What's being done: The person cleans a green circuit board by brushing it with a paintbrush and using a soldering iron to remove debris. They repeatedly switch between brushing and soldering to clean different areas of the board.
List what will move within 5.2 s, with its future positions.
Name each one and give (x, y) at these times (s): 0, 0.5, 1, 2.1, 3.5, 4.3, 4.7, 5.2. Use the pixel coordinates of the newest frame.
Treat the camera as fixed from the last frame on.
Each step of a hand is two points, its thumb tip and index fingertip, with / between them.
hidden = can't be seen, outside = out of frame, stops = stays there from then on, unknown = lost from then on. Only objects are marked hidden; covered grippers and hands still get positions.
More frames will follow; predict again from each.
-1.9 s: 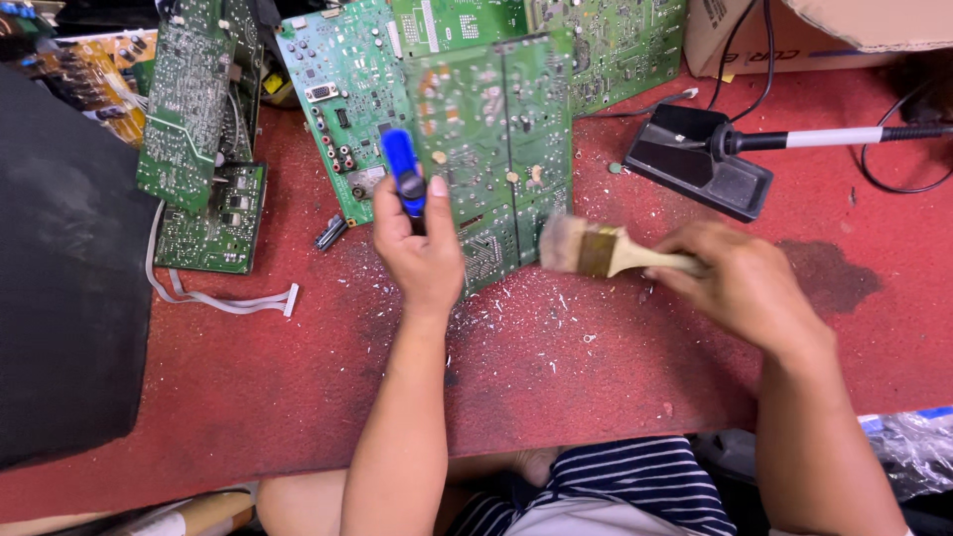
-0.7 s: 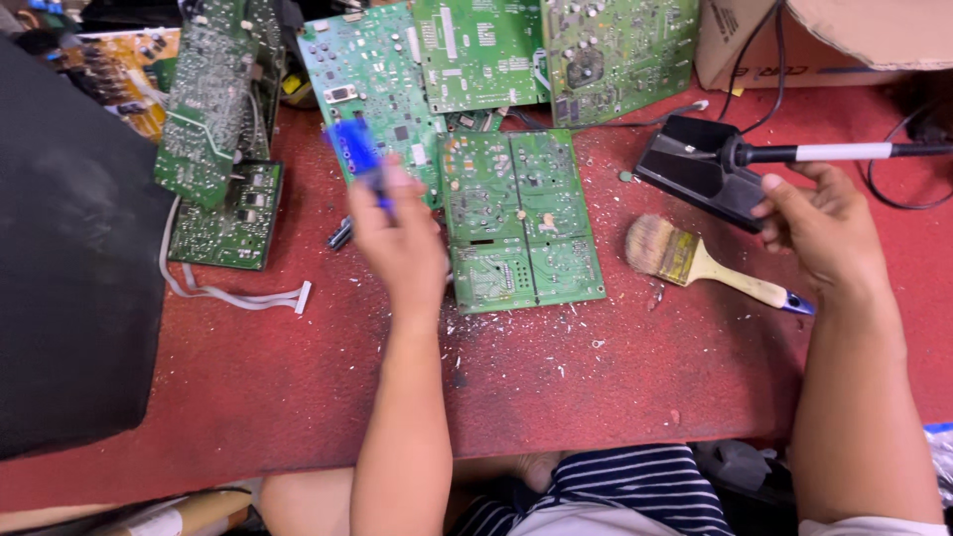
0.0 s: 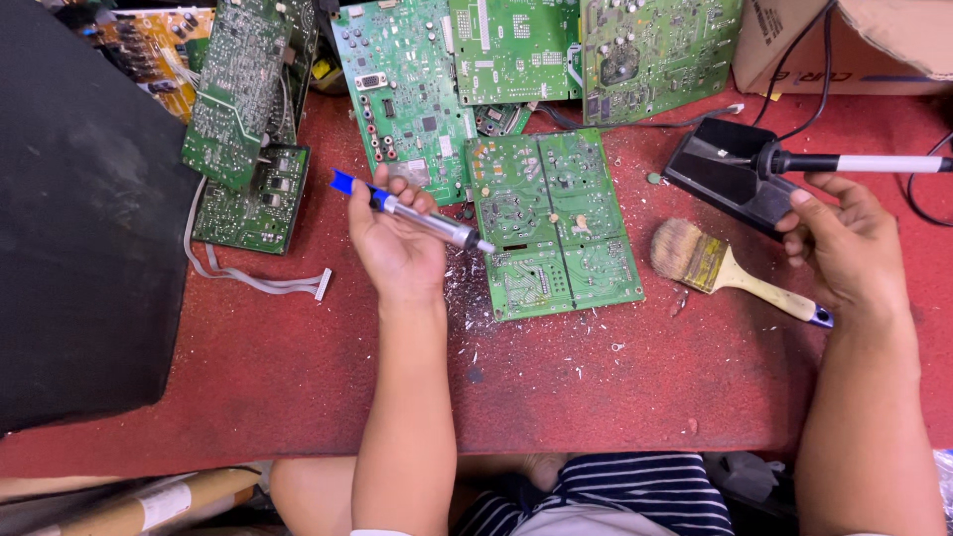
blue and silver desoldering pump: (412, 214) (416, 178) (403, 196) (471, 197) (501, 194) (494, 197) (498, 199) (490, 197)
soldering iron: (852, 164) (852, 164) (852, 164) (925, 158) (736, 226) (733, 243) (730, 252) (726, 256)
left hand: (359, 182)/(382, 176) (423, 167)/(402, 141) (419, 171)/(404, 155) (489, 214)/(474, 207) (509, 191)/(508, 165) (505, 191)/(497, 169) stops
right hand: (796, 193)/(812, 181) (812, 188)/(825, 180) (821, 184)/(841, 176) outside (724, 217)/(719, 216) (706, 229)/(713, 229) (700, 239)/(710, 241) (687, 242)/(698, 242)

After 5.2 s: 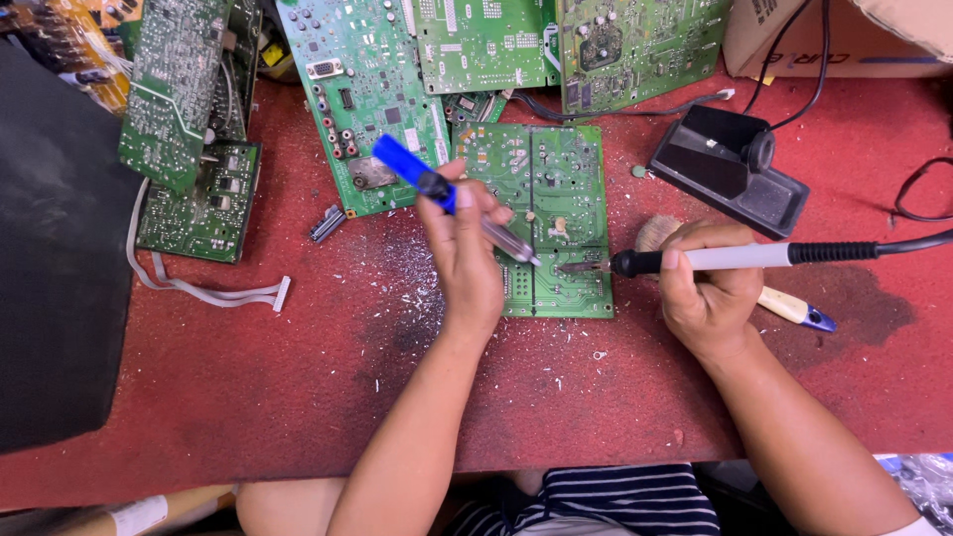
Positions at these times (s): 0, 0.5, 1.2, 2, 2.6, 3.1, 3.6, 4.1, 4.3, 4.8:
blue and silver desoldering pump: (454, 199) (415, 196) (421, 195) (428, 195) (424, 194) (421, 195) (419, 195) (405, 190) (369, 191) (441, 212)
soldering iron: (712, 259) (710, 261) (702, 270) (704, 223) (703, 211) (884, 159) (916, 150) (860, 155) stops
left hand: (462, 194)/(462, 169) (423, 193)/(430, 162) (428, 191)/(432, 165) (435, 195)/(441, 167) (432, 193)/(438, 165) (427, 192)/(432, 166) (426, 191)/(428, 166) (409, 185)/(413, 160) (357, 182)/(368, 160) (421, 197)/(436, 177)
right hand: (670, 245)/(682, 245) (674, 249)/(685, 247) (658, 257)/(670, 254) (671, 212)/(681, 212) (670, 234)/(678, 205) (866, 169)/(909, 137) (876, 152)/(903, 133) (735, 229)/(758, 250) (710, 286)/(731, 278) (722, 281)/(744, 272)

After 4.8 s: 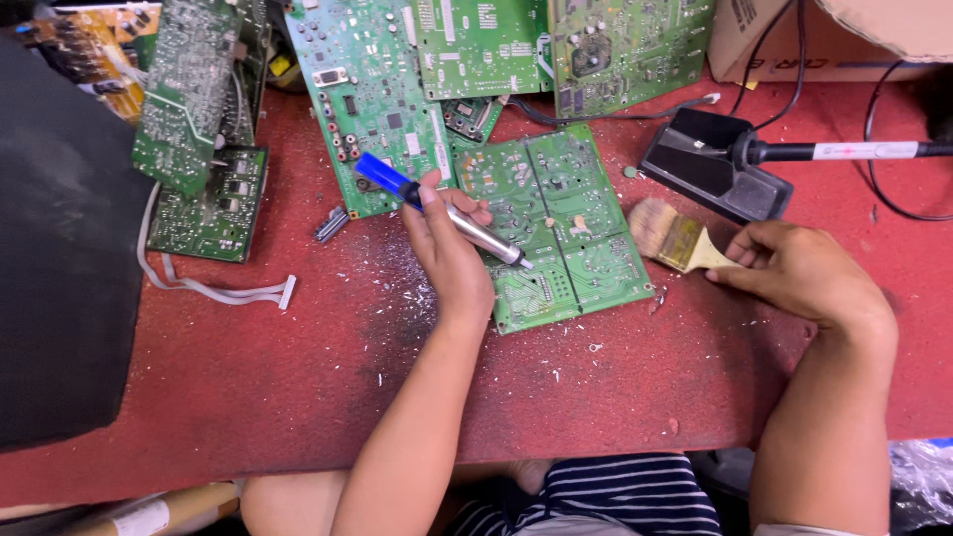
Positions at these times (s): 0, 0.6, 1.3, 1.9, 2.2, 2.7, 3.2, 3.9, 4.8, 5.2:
paintbrush with blue-tipped handle: (712, 256) (722, 239) (602, 166) (642, 143) (594, 140) (608, 134) (572, 147) (585, 126) (651, 141) (673, 139)
blue and silver desoldering pump: (442, 211) (437, 189) (411, 187) (401, 153) (392, 161) (398, 157) stops
left hand: (423, 196)/(437, 178) (460, 190)/(435, 155) (397, 178)/(427, 166) (417, 133)/(424, 130) (399, 149)/(412, 137) (407, 144)/(419, 136) (407, 141)/(421, 136) (413, 144)/(424, 136) stops
right hand: (714, 276)/(735, 268) (773, 267)/(794, 230) (646, 143)/(659, 129) (686, 149)/(687, 148) (633, 174)/(644, 169) (648, 173)/(655, 165) (622, 193)/(632, 186) (623, 155)/(628, 147) (706, 142)/(716, 135) (705, 146)/(706, 140)

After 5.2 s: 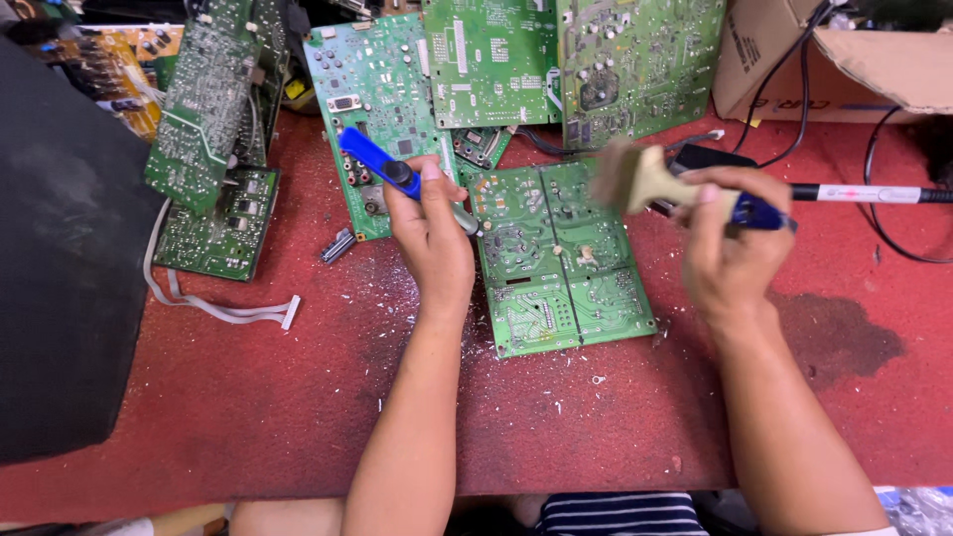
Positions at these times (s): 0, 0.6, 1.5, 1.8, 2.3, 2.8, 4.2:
paintbrush with blue-tipped handle: (679, 191) (653, 184) (607, 193) (638, 199) (637, 262) (659, 260) (707, 224)
right hand: (708, 184)/(709, 179) (683, 192)/(688, 185) (645, 203)/(645, 193) (675, 204)/(673, 194) (703, 209)/(691, 204) (710, 189)/(697, 191) (779, 192)/(773, 179)

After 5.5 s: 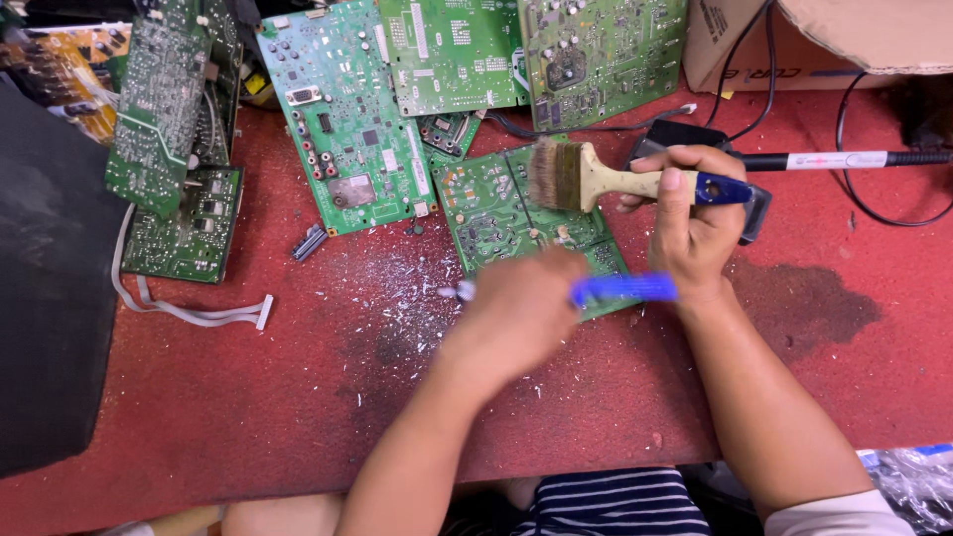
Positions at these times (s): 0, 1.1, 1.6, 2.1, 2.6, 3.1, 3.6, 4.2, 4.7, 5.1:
paintbrush with blue-tipped handle: (622, 182) (619, 190) (623, 187) (607, 201) (641, 191) (658, 179) (655, 178) (653, 182) (634, 170) (647, 164)
blue and silver desoldering pump: (554, 290) (418, 207) (421, 209) (451, 208) (483, 220) (492, 226) (512, 243) (501, 233) (453, 212) (469, 209)
left hand: (561, 310)/(579, 281) (451, 187)/(464, 170) (459, 199)/(469, 178) (475, 209)/(481, 205) (499, 230)/(494, 225) (506, 238)/(504, 222) (538, 257)/(534, 228) (519, 232)/(528, 219) (460, 218)/(464, 200) (485, 215)/(485, 198)
right hand: (677, 173)/(680, 155) (665, 181)/(672, 168) (664, 183)/(669, 169) (659, 185)/(657, 176) (678, 175)/(685, 164) (708, 163)/(716, 155) (705, 164)/(710, 156) (705, 172)/(715, 161) (669, 170)/(676, 157) (682, 161)/(687, 149)

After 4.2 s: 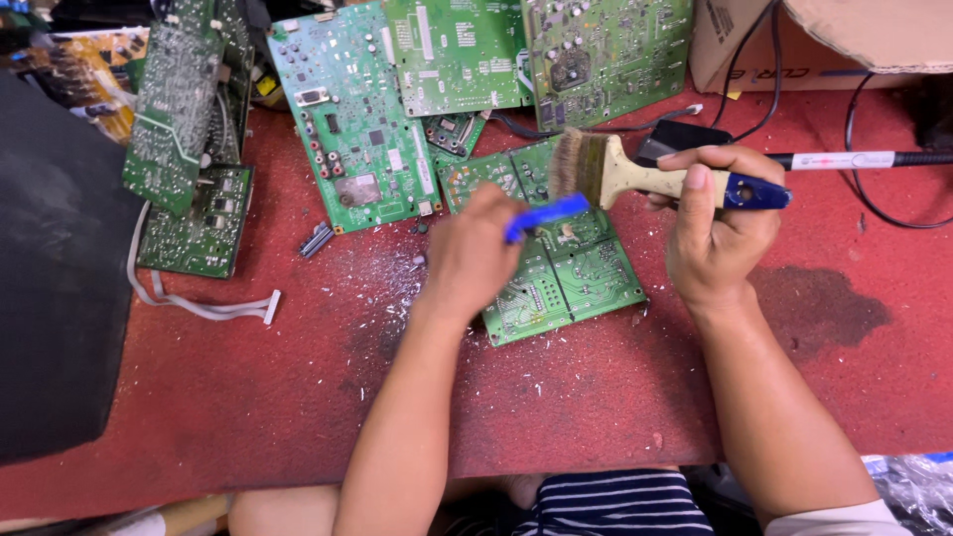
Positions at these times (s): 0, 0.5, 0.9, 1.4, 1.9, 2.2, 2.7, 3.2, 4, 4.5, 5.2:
paintbrush with blue-tipped handle: (651, 180) (633, 168) (646, 163) (606, 191) (563, 225) (612, 182) (573, 202) (533, 180) (604, 172) (631, 179) (608, 199)
blue and silver desoldering pump: (503, 232) (455, 211) (472, 209) (445, 205) (391, 177) (329, 160) (354, 169) (372, 171) (375, 174) (383, 172) (408, 175)
left hand: (521, 231)/(529, 218) (462, 217)/(466, 199) (487, 214)/(487, 198) (464, 212)/(454, 202) (415, 177)/(388, 163) (349, 153)/(341, 133) (356, 154)/(363, 130) (378, 159)/(381, 133) (394, 166)/(374, 134) (405, 168)/(384, 136) (432, 171)/(420, 140)
right hand: (703, 170)/(714, 159) (667, 169)/(674, 155) (680, 160)/(686, 148) (643, 187)/(649, 173) (606, 225)/(605, 208) (661, 186)/(660, 167) (609, 212)/(610, 190) (554, 226)/(555, 216) (609, 195)/(608, 194) (639, 191)/(650, 174) (616, 210)/(644, 179)

